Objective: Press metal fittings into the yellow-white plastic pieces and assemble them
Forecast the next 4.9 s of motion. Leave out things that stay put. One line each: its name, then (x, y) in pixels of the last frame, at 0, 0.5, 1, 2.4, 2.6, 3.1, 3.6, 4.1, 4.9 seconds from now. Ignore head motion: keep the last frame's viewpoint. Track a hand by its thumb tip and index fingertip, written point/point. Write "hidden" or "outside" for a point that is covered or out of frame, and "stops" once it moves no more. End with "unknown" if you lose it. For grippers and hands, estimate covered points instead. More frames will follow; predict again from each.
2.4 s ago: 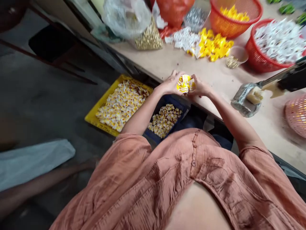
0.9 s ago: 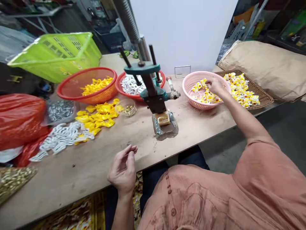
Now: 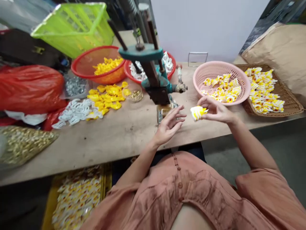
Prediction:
press lever with red knob: (180, 76) (180, 76) (180, 76) (189, 117) (186, 116) (179, 75) (177, 78) stops
yellow-white plastic piece: (198, 112) (169, 118) (168, 111) (168, 114) (168, 114) (166, 113) (156, 121) (131, 134) (131, 134)
yellow-white plastic piece: hidden hidden hidden hidden hidden hidden hidden (174, 126) (169, 112)
left hand: (182, 126)/(182, 110) (168, 120)/(167, 116) (166, 113)/(165, 111) (175, 129)/(162, 105) (174, 129)/(162, 105) (167, 113)/(165, 111) (157, 123)/(155, 122) (161, 134)/(157, 120) (164, 115)/(165, 110)
right hand: (200, 118)/(197, 107) (172, 122)/(171, 115) (173, 113)/(171, 111) (174, 137)/(185, 136) (169, 142)/(183, 138) (180, 57)/(184, 68) (203, 85)/(205, 83) (174, 132)/(177, 120) (172, 113)/(171, 111)

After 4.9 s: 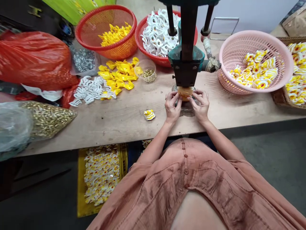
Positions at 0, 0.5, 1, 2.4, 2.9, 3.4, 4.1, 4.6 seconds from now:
press lever with red knob: (207, 47) (207, 47) (235, 7) (240, 12) (208, 48) stops
yellow-white plastic piece: (185, 95) (185, 95) (186, 95) (184, 96) (172, 99) (149, 107) stops
yellow-white plastic piece: hidden hidden hidden hidden hidden hidden (205, 107) (185, 99)
left hand: (181, 97)/(182, 92) (185, 103)/(181, 90) (190, 109)/(178, 85) (188, 100)/(183, 90) (171, 102)/(169, 96) (141, 102)/(137, 96) (198, 116)/(200, 101) (185, 102)/(183, 95)
right hand: (190, 96)/(189, 93) (197, 90)/(194, 90) outside outside (232, 41)/(232, 46) (230, 79)/(222, 73) (214, 99)/(208, 101) (189, 105)/(186, 99)

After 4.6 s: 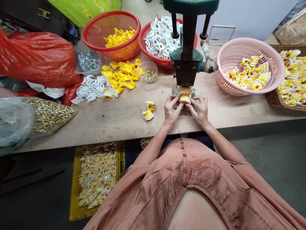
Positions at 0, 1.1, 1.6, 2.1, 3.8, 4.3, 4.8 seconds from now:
press lever with red knob: (206, 51) (206, 51) (235, 83) (249, 46) (206, 52) stops
yellow-white plastic piece: (185, 99) (185, 96) (185, 96) (185, 96) hidden (137, 117) (137, 116)
yellow-white plastic piece: hidden hidden hidden hidden (210, 97) (195, 103) (183, 100)
left hand: (184, 102)/(182, 95) (187, 108)/(181, 89) (189, 112)/(176, 85) (188, 111)/(178, 86) unknown
right hand: (188, 104)/(186, 99) (199, 82)/(194, 83) (201, 82)/(203, 85) (196, 90)/(197, 88) (213, 99)/(214, 92) (195, 107)/(196, 102) (187, 106)/(185, 99)

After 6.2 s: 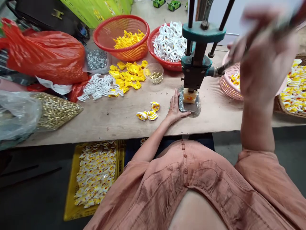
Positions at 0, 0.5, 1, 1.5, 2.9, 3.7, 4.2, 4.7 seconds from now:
press lever with red knob: (253, 40) (253, 65) (213, 58) (213, 58) (213, 58) (230, 26) (215, 104) (214, 59)
yellow-white plastic piece: (190, 98) (190, 98) (177, 100) (140, 103) stops
yellow-white plastic piece: hidden hidden hidden (239, 68) (189, 97) (190, 98) (190, 98) (188, 96)
left hand: (191, 114)/(177, 89) (190, 106)/(182, 91) (174, 100)/(175, 97) (137, 109)/(136, 102) (186, 98)/(186, 97) (190, 114)/(179, 90) (191, 113)/(180, 91) (186, 94)/(186, 93)
right hand: (241, 41)/(230, 41) (225, 54)/(224, 64) (235, 61)/(236, 64) (238, 67)/(242, 67) (194, 100)/(191, 96) outside/(232, 16) (195, 117)/(209, 114) (228, 33)/(222, 48)

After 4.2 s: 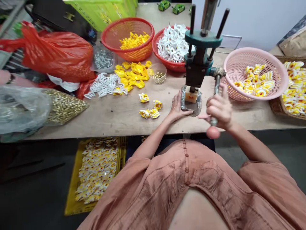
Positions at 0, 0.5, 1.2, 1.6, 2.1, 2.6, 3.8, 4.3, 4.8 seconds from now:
press lever with red knob: (216, 101) (216, 57) (218, 58) (218, 58) (218, 58) (218, 58) (224, 44) (211, 98) (255, 26)
yellow-white plastic piece: (191, 97) (189, 94) (137, 102) (139, 105) (142, 109) stops
yellow-white plastic piece: hidden hidden hidden (248, 63) (199, 105) (193, 103) (136, 101) stops
left hand: (192, 111)/(182, 89) (187, 92)/(187, 91) (144, 97)/(140, 90) (160, 108)/(159, 103) (196, 114)/(196, 103) (190, 107)/(188, 102) (192, 113)/(178, 91) (192, 111)/(176, 90) (188, 100)/(182, 90)
right hand: (196, 113)/(209, 111) (230, 32)/(224, 47) (237, 85)/(236, 81) (246, 63)/(244, 61) (198, 110)/(199, 102) (194, 107)/(193, 100) (237, 17)/(223, 34) (194, 114)/(202, 116) (244, 9)/(237, 27)

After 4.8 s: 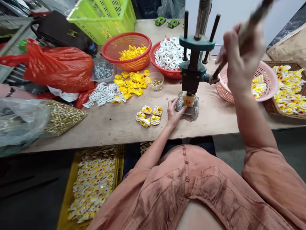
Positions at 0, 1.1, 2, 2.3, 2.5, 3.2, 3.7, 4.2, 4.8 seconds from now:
press lever with red knob: (239, 42) (213, 67) stops
yellow-white plastic piece: hidden (232, 71) (188, 108) (190, 101) (190, 100) (187, 100) (187, 100) (184, 102) (184, 102)
left hand: (186, 107)/(180, 97) (162, 112)/(158, 103) (189, 113)/(187, 104) (186, 102)/(186, 98) (186, 101)/(185, 98) (182, 90)/(184, 93) (174, 94)/(177, 95) (180, 102)/(179, 100) (189, 120)/(172, 98)
right hand: (228, 29)/(225, 42) (231, 72)/(233, 65) (191, 112)/(192, 106) (192, 104)/(191, 100) (192, 101)/(190, 99) (196, 95)/(192, 94) (190, 95)/(186, 96) (189, 101)/(187, 100) (209, 55)/(200, 66)

